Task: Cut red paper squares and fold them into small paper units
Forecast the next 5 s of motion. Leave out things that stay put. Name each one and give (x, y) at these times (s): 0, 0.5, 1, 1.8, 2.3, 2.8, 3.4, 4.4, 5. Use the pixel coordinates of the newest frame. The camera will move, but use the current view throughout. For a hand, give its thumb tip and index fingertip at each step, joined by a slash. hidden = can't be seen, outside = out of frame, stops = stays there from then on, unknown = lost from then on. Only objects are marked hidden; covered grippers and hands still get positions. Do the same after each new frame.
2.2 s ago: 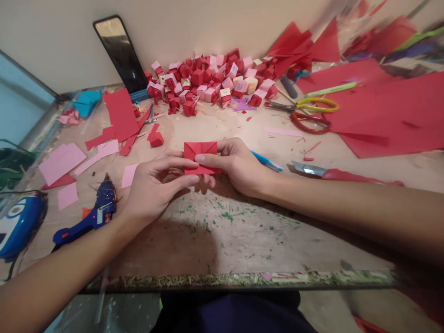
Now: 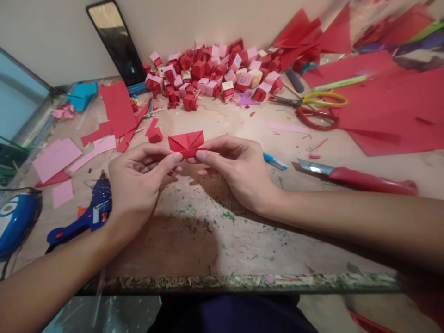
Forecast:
folded red paper square: (186, 144) (187, 146) (186, 146) (181, 145) (182, 145) (189, 147) (190, 146) (187, 150) (189, 166)
left hand: (183, 152)/(176, 154) (183, 151)/(169, 143) (182, 149)/(183, 163) (177, 142)/(180, 156) (180, 144)/(182, 160) (182, 150)/(186, 163) (187, 152)/(188, 164) unknown
right hand: (192, 149)/(199, 153) (192, 148)/(207, 151) (188, 150)/(188, 162) (187, 154)/(199, 154) (184, 156)/(191, 155) (186, 153)/(192, 166) (186, 154)/(193, 168) (184, 156)/(190, 176) (178, 165)/(189, 171)

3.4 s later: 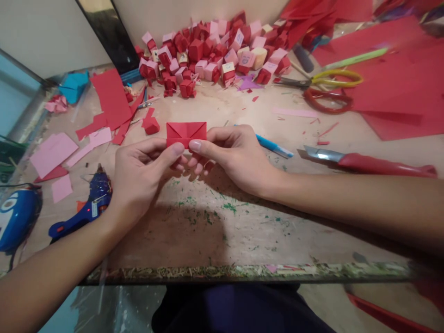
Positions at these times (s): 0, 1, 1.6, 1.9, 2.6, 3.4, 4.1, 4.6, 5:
folded red paper square: (186, 134) (182, 138) (185, 156) (185, 150) (184, 149) (187, 149) (188, 155) (192, 171) (192, 177)
right hand: (181, 142)/(191, 158) (179, 145)/(188, 166) (174, 156)/(186, 162) (177, 153)/(188, 159) (183, 154)/(189, 159) (188, 142)/(188, 137) (183, 148)/(189, 159) (183, 146)/(184, 151) (188, 139)/(188, 140)

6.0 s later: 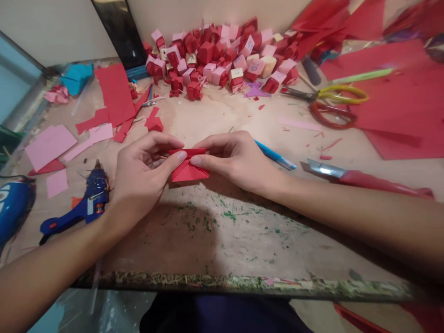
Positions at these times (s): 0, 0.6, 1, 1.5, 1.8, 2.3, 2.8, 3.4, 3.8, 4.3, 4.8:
folded red paper square: (189, 166) (205, 149) (202, 149) (201, 153) (202, 151) (206, 150) (186, 132) (187, 133) (188, 139) (191, 139) (188, 145)
left hand: (187, 151)/(184, 147) (196, 168)/(197, 157) (199, 164)/(198, 158) (201, 165)/(201, 161) (201, 166)/(202, 158) (196, 157)/(195, 159) (178, 139)/(174, 143) (185, 145)/(177, 143) (182, 146)/(174, 147) (181, 143)/(176, 142) (192, 146)/(184, 142)
right hand: (189, 160)/(187, 160) (202, 139)/(204, 144) (201, 138)/(202, 141) (195, 143)/(195, 147) (194, 146)/(195, 147) (195, 144)/(197, 147) (202, 145)/(210, 131) (197, 138)/(200, 143) (197, 140)/(202, 146) (196, 143)/(203, 145) (192, 149)/(205, 144)

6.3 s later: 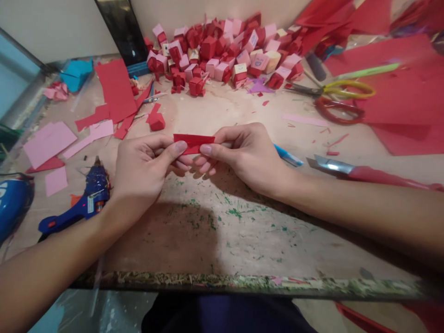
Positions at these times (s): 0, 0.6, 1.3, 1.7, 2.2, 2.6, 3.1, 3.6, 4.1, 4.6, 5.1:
folded red paper square: (194, 143) (198, 145) (196, 156) (200, 145) (203, 147) (199, 144) (196, 144) (195, 147) (196, 145) (199, 140) (198, 138)
left hand: (194, 139)/(190, 155) (197, 144)/(193, 159) (198, 148)/(194, 155) (192, 149)/(190, 151) (197, 155)/(197, 146) (197, 146)/(197, 142) (209, 152)/(197, 151) (199, 148)/(195, 155) (199, 150)/(190, 142) (200, 162)/(202, 154) (202, 151)/(197, 146)
right hand: (191, 142)/(205, 158) (187, 151)/(199, 166) (191, 162)/(192, 171) (192, 157)/(193, 161) (195, 152)/(194, 165) (202, 149)/(202, 163) (199, 148)/(204, 160) (198, 147)/(208, 162) (198, 144)/(207, 159) (201, 143)/(211, 157) (198, 142)/(208, 158)

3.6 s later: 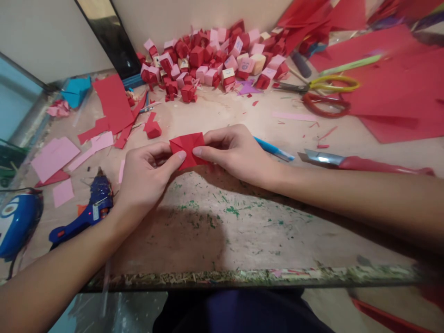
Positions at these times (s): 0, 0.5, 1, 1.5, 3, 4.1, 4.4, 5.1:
folded red paper square: (189, 151) (189, 149) (192, 144) (190, 143) (184, 135) (189, 137) (188, 139) (187, 141)
left hand: (192, 151)/(189, 158) (192, 153)/(184, 146) (195, 164)/(196, 157) (195, 154)/(190, 150) (184, 142)/(169, 134) (185, 143)/(182, 144) (182, 144)/(183, 150) (179, 143)/(180, 150)
right hand: (192, 151)/(202, 163) (192, 148)/(200, 161) (193, 146)/(204, 159) (190, 146)/(201, 160) (191, 145)/(197, 145) (187, 147)/(192, 151) (186, 145)/(194, 154) (186, 144)/(193, 155)

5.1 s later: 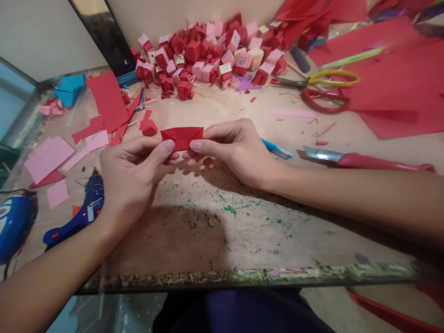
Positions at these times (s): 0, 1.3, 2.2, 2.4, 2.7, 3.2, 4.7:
folded red paper square: (182, 139) (175, 137) (182, 137) (181, 139) (183, 143) (182, 142) (187, 167)
left hand: (174, 141)/(175, 148) (170, 136)/(171, 147) (180, 142)/(180, 149) (187, 146)/(186, 157) (187, 148)/(186, 160) (185, 143)/(179, 153) (181, 151)/(178, 138)
right hand: (181, 142)/(188, 153) (184, 149)/(194, 151) (178, 147)/(187, 158) (177, 150)/(186, 160) (175, 153)/(185, 162) (179, 144)/(188, 161) (182, 167)/(183, 170)

